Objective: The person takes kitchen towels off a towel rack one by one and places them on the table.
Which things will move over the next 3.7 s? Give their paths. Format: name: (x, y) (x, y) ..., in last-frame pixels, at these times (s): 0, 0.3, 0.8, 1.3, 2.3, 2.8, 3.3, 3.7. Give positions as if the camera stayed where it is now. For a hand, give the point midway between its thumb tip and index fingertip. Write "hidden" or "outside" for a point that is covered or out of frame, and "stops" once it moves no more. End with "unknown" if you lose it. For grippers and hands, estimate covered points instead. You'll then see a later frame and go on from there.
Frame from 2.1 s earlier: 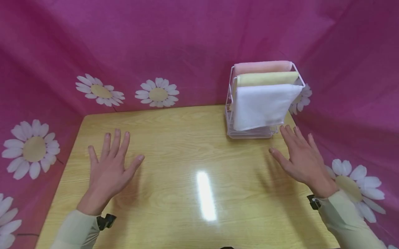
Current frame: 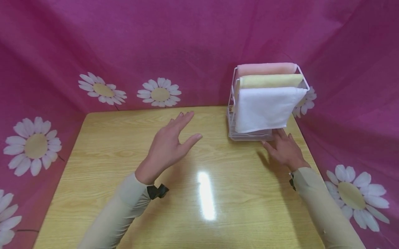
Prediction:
left hand: (199, 124) (209, 118) (226, 108) (245, 99) (268, 97) (268, 95) (269, 91) (273, 84)

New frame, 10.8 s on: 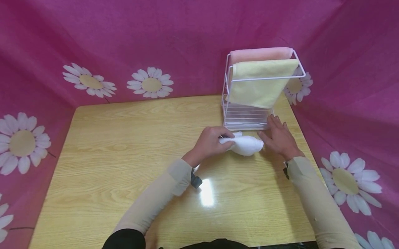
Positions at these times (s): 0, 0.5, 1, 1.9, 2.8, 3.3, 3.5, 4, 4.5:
white towel: (240, 145) (236, 148) (232, 154) (231, 161) (233, 165) stops
left hand: (234, 140) (232, 152) (233, 167) (233, 180) (236, 160) (244, 125) (248, 112) (258, 85) (258, 69)

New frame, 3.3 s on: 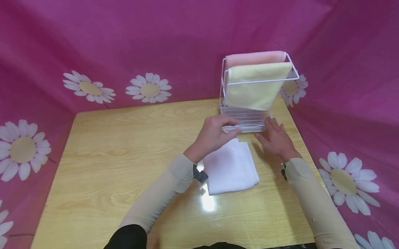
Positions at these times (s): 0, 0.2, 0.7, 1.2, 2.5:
left hand: (240, 127) (244, 114) (253, 88) (253, 72) (257, 73)

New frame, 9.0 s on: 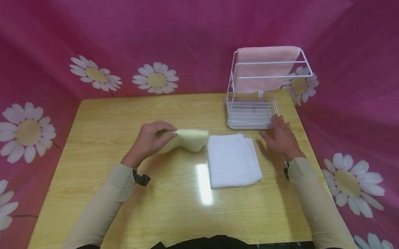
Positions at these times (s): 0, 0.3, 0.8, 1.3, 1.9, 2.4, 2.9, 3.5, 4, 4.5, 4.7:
yellow towel: (185, 140) (188, 144) (188, 150) (187, 160) (186, 165) (185, 168) stops
left hand: (180, 133) (181, 141) (182, 156) (184, 170) (183, 182) (184, 187) (184, 188) (192, 167) (206, 141) (220, 116) (224, 105)

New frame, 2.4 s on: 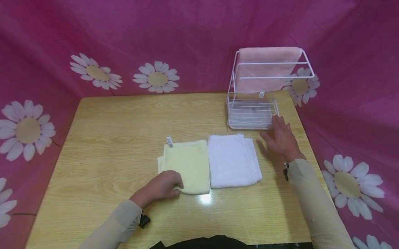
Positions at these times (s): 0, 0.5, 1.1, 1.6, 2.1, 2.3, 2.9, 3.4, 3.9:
left hand: (184, 187) (184, 188) (192, 167) (207, 141) (221, 116) (225, 105) (238, 79) (244, 59) (252, 52)

